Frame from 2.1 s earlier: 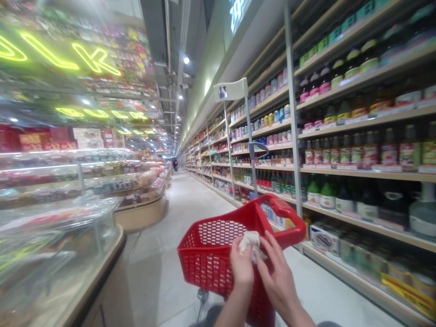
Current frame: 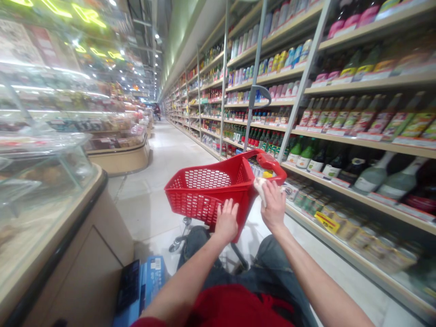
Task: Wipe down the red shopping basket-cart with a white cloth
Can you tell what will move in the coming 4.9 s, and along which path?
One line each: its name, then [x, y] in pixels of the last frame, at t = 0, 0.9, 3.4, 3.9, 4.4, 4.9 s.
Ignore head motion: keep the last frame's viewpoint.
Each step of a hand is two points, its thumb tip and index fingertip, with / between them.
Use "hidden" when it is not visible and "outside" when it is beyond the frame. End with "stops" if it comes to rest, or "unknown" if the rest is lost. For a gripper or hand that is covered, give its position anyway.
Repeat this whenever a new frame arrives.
white cloth: [260, 188] [239, 213] [256, 179] [255, 178] [237, 185] [225, 185]
left hand: [234, 221]/[237, 204] [233, 223]/[234, 207] [234, 215]/[234, 199] [227, 200]/[229, 185] [241, 191]/[239, 182] [224, 188]/[222, 184]
right hand: [264, 199]/[261, 185] [246, 221]/[239, 211] [254, 182]/[253, 175] [250, 181]/[254, 174] [238, 193]/[235, 178] [248, 193]/[245, 182]

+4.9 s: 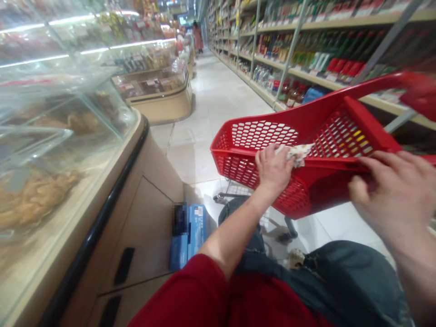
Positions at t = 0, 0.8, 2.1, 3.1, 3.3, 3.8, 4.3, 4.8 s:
white cloth: [296, 153] [270, 147] [255, 143] [260, 143] [238, 143] [273, 144] [283, 141] [310, 139]
red shopping basket-cart: [307, 158] [306, 143] [311, 137] [313, 136] [311, 136] [307, 138] [311, 138] [308, 139]
left hand: [295, 159]/[290, 150] [264, 152]/[269, 146] [251, 147]/[254, 141] [252, 150]/[258, 143] [234, 149]/[239, 141] [268, 150]/[276, 140] [275, 147]/[285, 138] [296, 148]/[308, 133]
right hand: [355, 179]/[356, 157] [330, 158]/[330, 144] [297, 176]/[290, 178] [283, 178]/[294, 159] [292, 179]/[299, 162] [298, 181]/[299, 167] [307, 185]/[307, 171] [310, 188]/[308, 175]

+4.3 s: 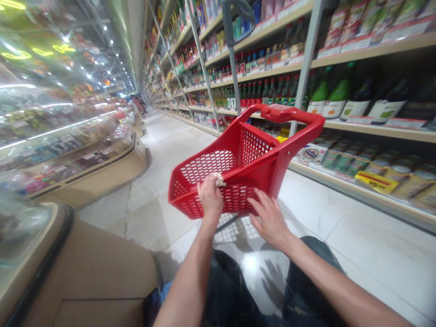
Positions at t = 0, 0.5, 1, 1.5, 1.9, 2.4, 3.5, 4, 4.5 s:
white cloth: [217, 180] [235, 170] [250, 162] [260, 156] [229, 169] [182, 199] [186, 230] [184, 232] [185, 202]
left hand: [214, 188]/[217, 177] [230, 182]/[232, 167] [247, 172]/[252, 157] [263, 165]/[265, 152] [228, 181]/[234, 168] [186, 211]/[189, 196] [194, 234]/[187, 224] [179, 230]/[189, 224] [180, 223]/[180, 220]
right hand: [252, 212]/[247, 199] [256, 214]/[250, 202] [265, 201]/[259, 189] [274, 196]/[267, 185] [283, 202]/[277, 193] [239, 214]/[232, 209] [195, 247]/[189, 230] [193, 237]/[180, 230] [193, 211]/[184, 210]

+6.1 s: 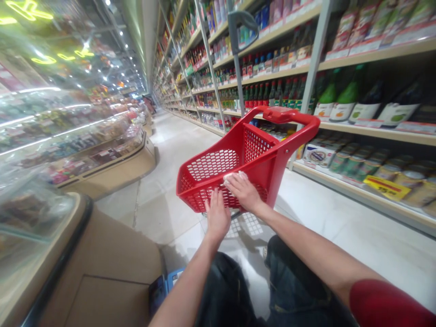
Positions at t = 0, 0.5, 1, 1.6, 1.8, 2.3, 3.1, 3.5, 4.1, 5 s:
white cloth: [230, 179] [236, 174] [252, 169] [275, 150] [264, 177] [279, 160] [262, 153] [249, 162] [251, 159] [234, 169]
left hand: [224, 208]/[222, 191] [231, 200]/[229, 182] [243, 194]/[242, 176] [254, 190]/[253, 169] [260, 194]/[261, 174] [260, 188]/[260, 167] [238, 187]/[235, 170] [237, 189]/[233, 171] [227, 194]/[221, 176] [226, 196]/[219, 179]
right hand: [233, 189]/[225, 184] [242, 183]/[234, 177] [258, 177]/[250, 169] [282, 161]/[273, 151] [269, 185]/[261, 180] [288, 171]/[276, 163] [271, 158]/[261, 150] [258, 166]/[248, 159] [259, 163]/[250, 155] [239, 171]/[232, 165]

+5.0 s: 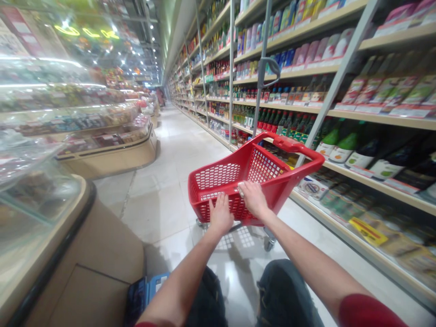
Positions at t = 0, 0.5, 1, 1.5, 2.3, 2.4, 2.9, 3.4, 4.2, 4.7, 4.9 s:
white cloth: [241, 189] [234, 193] [233, 197] [230, 201] [231, 232] [232, 217] [232, 215] [231, 211] [229, 197] [233, 193] [243, 188]
left hand: [229, 213]/[225, 195] [226, 215]/[223, 197] [222, 220]/[220, 201] [224, 220]/[223, 203] [217, 228]/[218, 207] [216, 228]/[217, 207] [219, 224]/[221, 206] [236, 218]/[232, 213] [231, 207]/[230, 203] [217, 217]/[219, 200] [218, 217]/[218, 200]
right hand: [246, 192]/[240, 184] [238, 195]/[233, 189] [238, 200]/[232, 192] [237, 205]/[230, 197] [237, 231]/[228, 226] [240, 225]/[232, 216] [241, 222]/[233, 211] [233, 216]/[233, 207] [230, 204]/[229, 189] [236, 196]/[232, 190] [247, 192]/[243, 184]

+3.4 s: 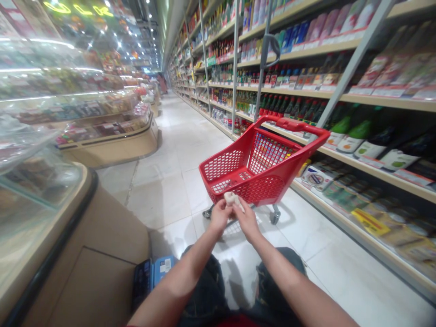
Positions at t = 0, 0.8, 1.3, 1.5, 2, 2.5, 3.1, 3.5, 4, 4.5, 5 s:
white cloth: [232, 200] [230, 186] [234, 182] [245, 178] [245, 179] [239, 192] [262, 189] [261, 201] [245, 200] [254, 194] [252, 194]
left hand: [236, 206]/[233, 202] [231, 196]/[231, 192] [217, 205]/[220, 189] [219, 205]/[219, 189] [219, 209]/[220, 191] [226, 213]/[225, 198] [228, 203]/[227, 189] [226, 201]/[225, 187] [235, 208]/[236, 191] [238, 209]/[239, 192] [249, 208]/[252, 202]
right hand: [234, 204]/[234, 196] [230, 193]/[229, 178] [238, 186]/[233, 179] [249, 181]/[244, 174] [248, 183]/[244, 174] [241, 194]/[234, 186] [268, 196]/[257, 181] [266, 209]/[256, 193] [252, 205]/[243, 193] [257, 199]/[255, 187] [259, 192]/[259, 188]

